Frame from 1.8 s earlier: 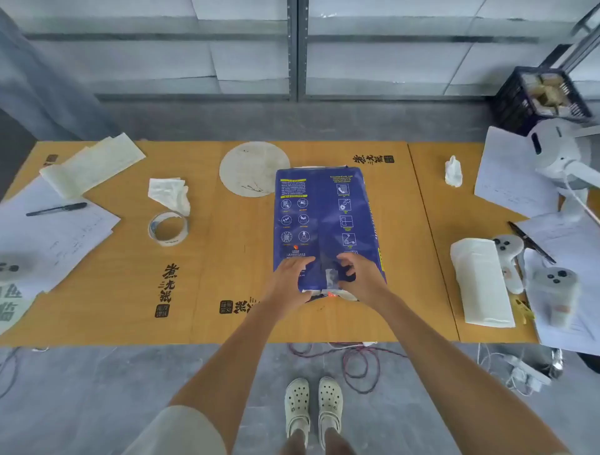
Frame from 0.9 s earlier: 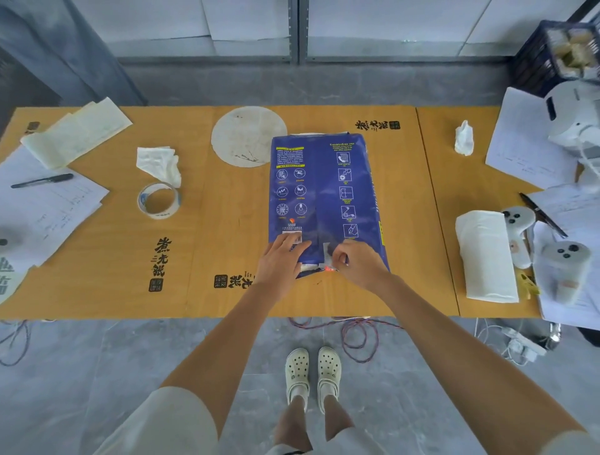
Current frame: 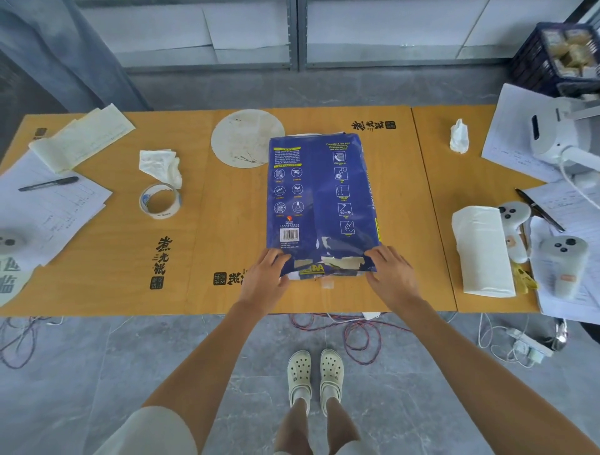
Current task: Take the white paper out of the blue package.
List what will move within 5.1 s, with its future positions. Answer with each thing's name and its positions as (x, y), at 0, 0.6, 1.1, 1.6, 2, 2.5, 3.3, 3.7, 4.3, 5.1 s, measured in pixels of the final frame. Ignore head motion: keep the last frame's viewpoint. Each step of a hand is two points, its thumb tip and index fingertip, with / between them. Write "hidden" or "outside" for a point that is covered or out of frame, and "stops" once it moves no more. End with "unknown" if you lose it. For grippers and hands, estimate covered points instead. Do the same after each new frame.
stack of white paper: hidden (322, 232) (322, 232) (322, 232) (322, 232) (324, 230) (323, 232) (323, 238) (325, 254) (324, 257)
left hand: (284, 272)/(287, 254) (255, 250)/(254, 243) (251, 249)/(250, 247) (253, 249)/(261, 243) (255, 251)/(270, 241) (277, 263)/(283, 254) (276, 260)/(276, 261) (274, 270)/(275, 271) (273, 307)/(278, 306) (284, 295)/(275, 262)
right hand: (371, 275)/(368, 258) (391, 245)/(396, 262) (387, 243)/(385, 249) (387, 243)/(387, 255) (391, 243)/(390, 240) (373, 256)/(372, 250) (377, 251)/(370, 243) (384, 268)/(374, 268) (387, 301)/(381, 307) (370, 287)/(375, 265)

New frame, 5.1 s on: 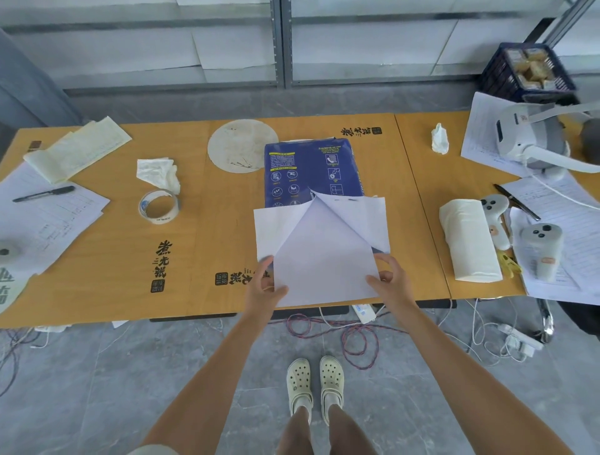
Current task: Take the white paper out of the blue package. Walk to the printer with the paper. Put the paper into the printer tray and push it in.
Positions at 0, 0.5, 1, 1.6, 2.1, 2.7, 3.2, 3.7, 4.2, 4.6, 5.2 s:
stack of white paper: (322, 252) (330, 287) (350, 367) (210, 434) outside outside hidden hidden hidden hidden hidden
left hand: (287, 289)/(276, 258) (290, 353)/(279, 303) outside/(282, 403) outside outside unknown
right hand: (368, 277)/(371, 256) (383, 330)/(379, 302) (424, 421)/(421, 393) (302, 431)/(292, 388) outside outside unknown

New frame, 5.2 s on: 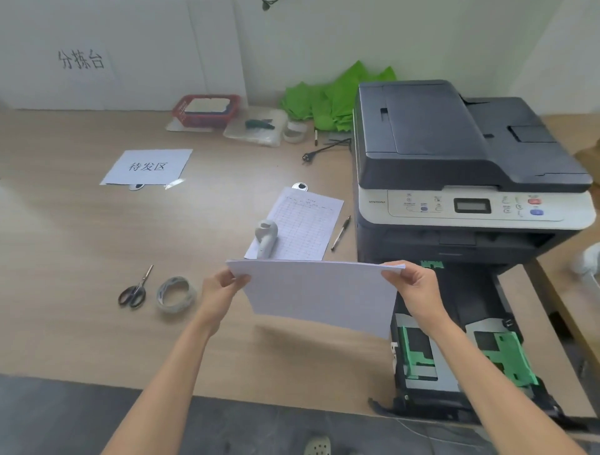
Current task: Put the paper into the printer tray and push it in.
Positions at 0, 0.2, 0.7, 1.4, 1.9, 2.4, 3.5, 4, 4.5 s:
stack of white paper: (321, 293) (319, 283) (315, 281) (323, 269) (324, 258) (343, 246) (532, 348) (483, 358) (461, 321)
left hand: (249, 278)/(253, 269) (255, 278)/(259, 270) (251, 270)/(257, 268) (275, 253)/(267, 235) (277, 264)/(290, 258) (290, 255)/(301, 254) (462, 345)/(466, 326) (432, 355)/(425, 339) (417, 311)/(419, 302)
right hand: (382, 271)/(376, 268) (378, 274)/(375, 269) (384, 284)/(386, 275) (356, 254)/(353, 256) (366, 274)/(354, 264) (389, 260)/(382, 248) (588, 354)/(596, 306) (532, 358)/(525, 324) (503, 314)/(500, 293)

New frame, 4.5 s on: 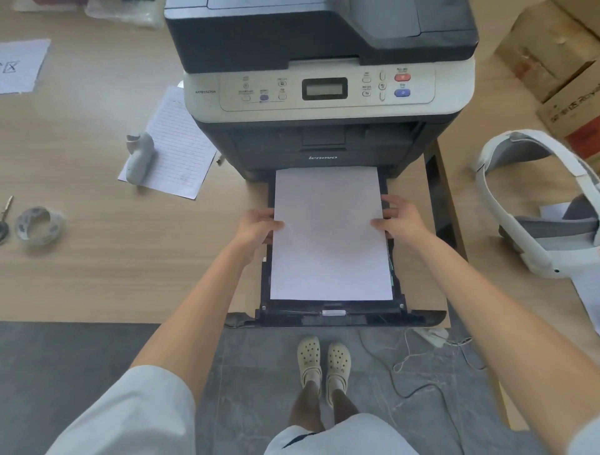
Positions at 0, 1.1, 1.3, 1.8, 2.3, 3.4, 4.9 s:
left hand: (282, 226)/(285, 216) (287, 227)/(284, 220) (271, 214)/(274, 217) (266, 256)/(269, 243) (267, 261)/(268, 246) (272, 274)/(273, 247) (270, 273)/(272, 248)
right hand: (372, 222)/(379, 199) (369, 217)/(378, 198) (387, 205)/(383, 199) (405, 248)/(396, 245) (394, 251)/(389, 247) (386, 270)/(390, 244) (383, 269)/(390, 246)

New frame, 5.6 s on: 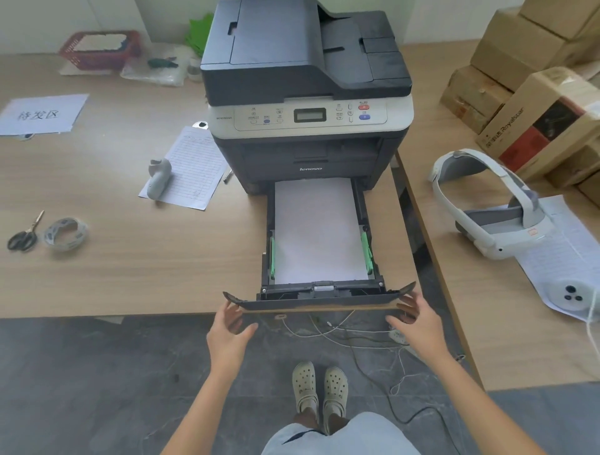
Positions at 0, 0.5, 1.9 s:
stack of white paper: (318, 230) (318, 229) (315, 194)
black printer paper tray: (319, 244) (319, 243) (316, 205)
left hand: (258, 326)/(232, 301) (264, 303)/(236, 294) (264, 211)/(245, 207)
right hand: (385, 321)/(400, 294) (373, 299)/(402, 288) (356, 204)/(378, 203)

